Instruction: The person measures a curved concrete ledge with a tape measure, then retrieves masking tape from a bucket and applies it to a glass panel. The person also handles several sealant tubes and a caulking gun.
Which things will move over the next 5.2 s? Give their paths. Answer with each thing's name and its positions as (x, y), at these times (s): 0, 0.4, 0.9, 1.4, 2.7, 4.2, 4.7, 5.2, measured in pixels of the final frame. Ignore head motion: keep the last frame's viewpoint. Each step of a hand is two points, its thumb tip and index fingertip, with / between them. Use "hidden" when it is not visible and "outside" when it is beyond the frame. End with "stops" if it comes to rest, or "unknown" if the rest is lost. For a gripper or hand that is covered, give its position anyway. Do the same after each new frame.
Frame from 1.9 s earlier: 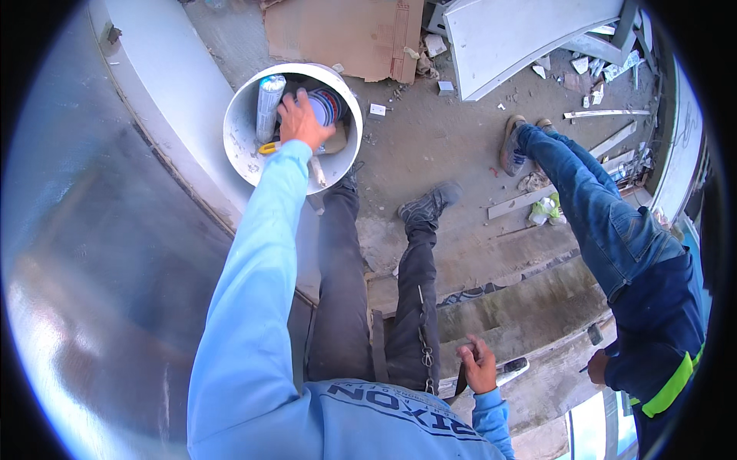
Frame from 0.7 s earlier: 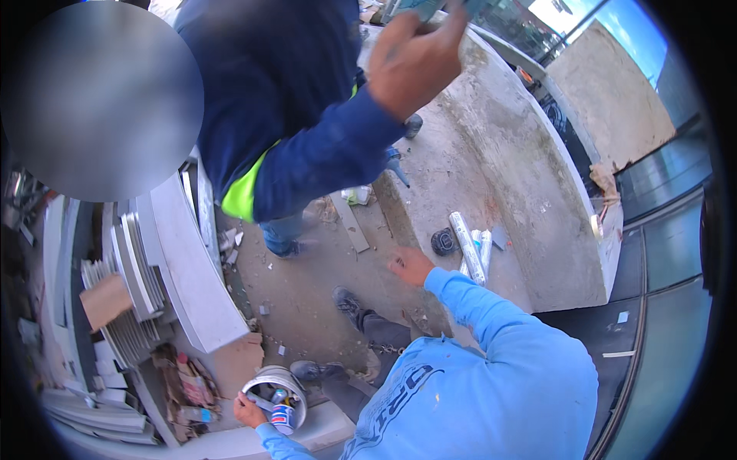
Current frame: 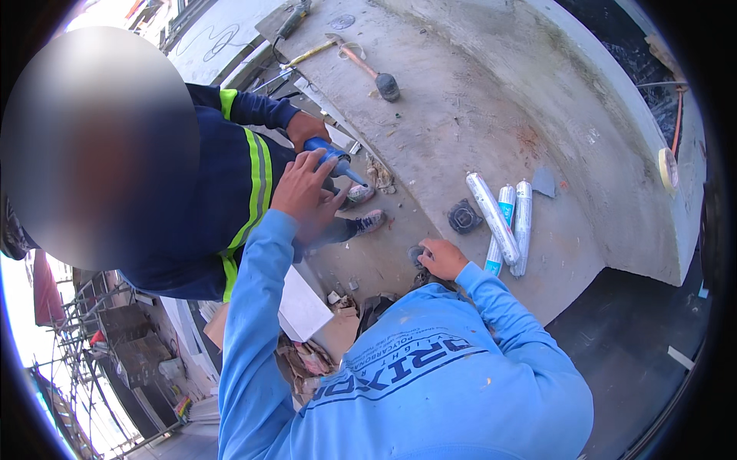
blue caulking gun: (329, 158) (335, 137) (355, 115) (354, 108) (329, 151) (186, 104) (170, 104) (160, 102)
left hand: (327, 189)/(336, 159) (337, 153)/(348, 124) (371, 131)/(354, 86) (365, 79)/(351, 66) (301, 97)/(330, 109) (170, 102)/(179, 99) (161, 104)/(167, 103) (152, 110)/(158, 110)
right hand: (421, 258)/(421, 247) (406, 253)/(410, 236) (407, 202)/(422, 174) (349, 142)/(358, 113) (329, 176)/(334, 141) (287, 38)/(289, 26) (249, 13)/(249, 7) (158, 44)/(153, 45)

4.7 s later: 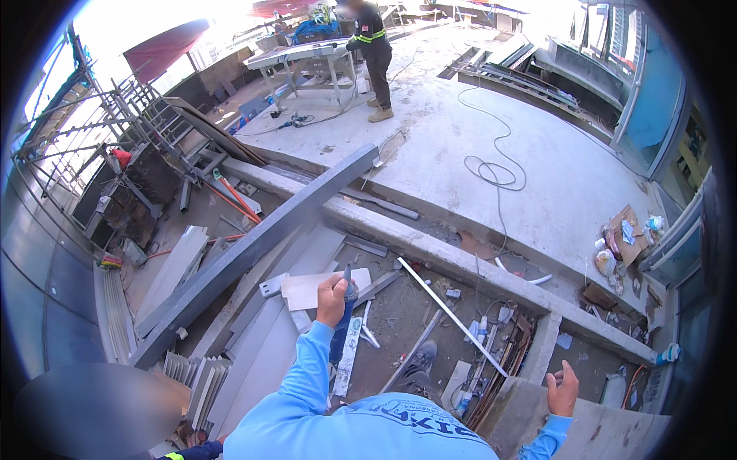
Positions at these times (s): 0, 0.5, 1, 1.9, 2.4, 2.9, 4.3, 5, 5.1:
blue caulking gun: (342, 324) (357, 239) (410, 104) (447, 75) (448, 46) (436, 39) (395, 29) (382, 20) (381, 20)
left hand: (343, 281)/(352, 283) (348, 204)/(353, 211) (414, 97)/(413, 104) (444, 68)/(448, 72) (450, 43)/(450, 47) (431, 35)/(433, 39) (389, 27)/(390, 29) (383, 18)/(382, 20) (382, 19)/(382, 21)
right hand: (550, 378)/(565, 362) (479, 140)/(473, 124) (498, 206)/(505, 206) (493, 74)/(495, 73) (491, 116)/(496, 122) (483, 65)/(486, 67) (427, 43)/(429, 44) (418, 49)/(420, 52) (417, 48)/(419, 51)

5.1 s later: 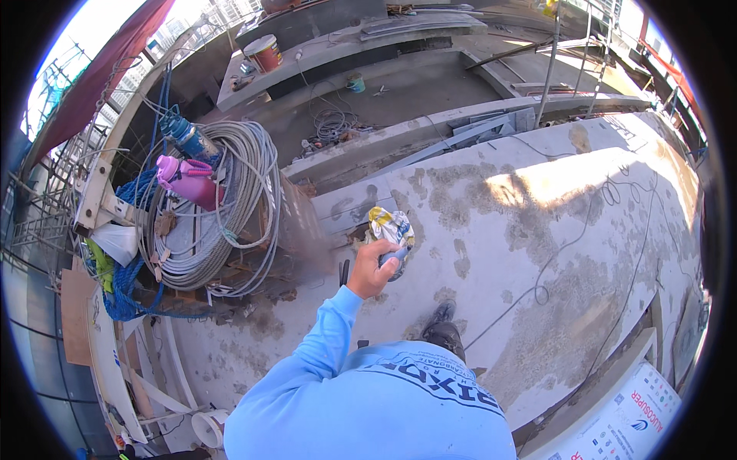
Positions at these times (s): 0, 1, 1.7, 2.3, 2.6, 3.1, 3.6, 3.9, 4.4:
blue caulking gun: (380, 262) (407, 88) (402, 79) (351, 50) (343, 48) (341, 60) (318, 68) (305, 71) (307, 69)
left hand: (396, 261)/(397, 253) (411, 80)/(411, 88) (392, 72)/(395, 75) (351, 47)/(350, 50) (342, 45)/(341, 50) (337, 57)/(339, 61) (319, 64)/(319, 69) (311, 64)/(310, 68) (311, 63)/(311, 66)
right hand: (463, 390)/(464, 391) (516, 216)/(519, 222) (487, 103)/(489, 104) (430, 68)/(434, 69) (408, 63)/(411, 64) (369, 49)/(368, 49) (330, 43)/(325, 43) (296, 41)/(290, 40) (267, 58)/(265, 60)

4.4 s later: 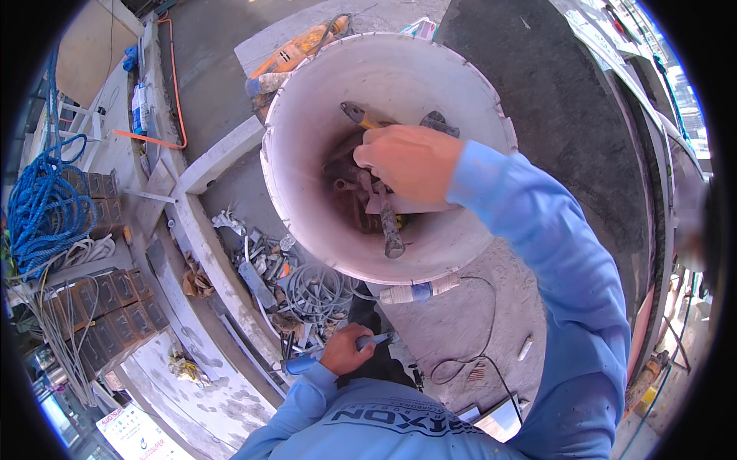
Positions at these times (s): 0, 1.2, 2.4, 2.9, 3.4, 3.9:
blue caulking gun: (311, 360) (314, 362) (387, 367) (423, 438) (459, 428) (458, 401)
red utility knife: hidden hidden (326, 199) (471, 459) outside (462, 455)
left hand: (372, 347)/(369, 338) (364, 357)/(361, 346) (396, 370)/(393, 357) (441, 444)/(439, 435) (481, 446)/(478, 435) (478, 425)/(480, 415)
right hand: (391, 177)/(384, 167) (363, 153)/(360, 149) (373, 160)/(359, 117) outside outside outside/(463, 459)

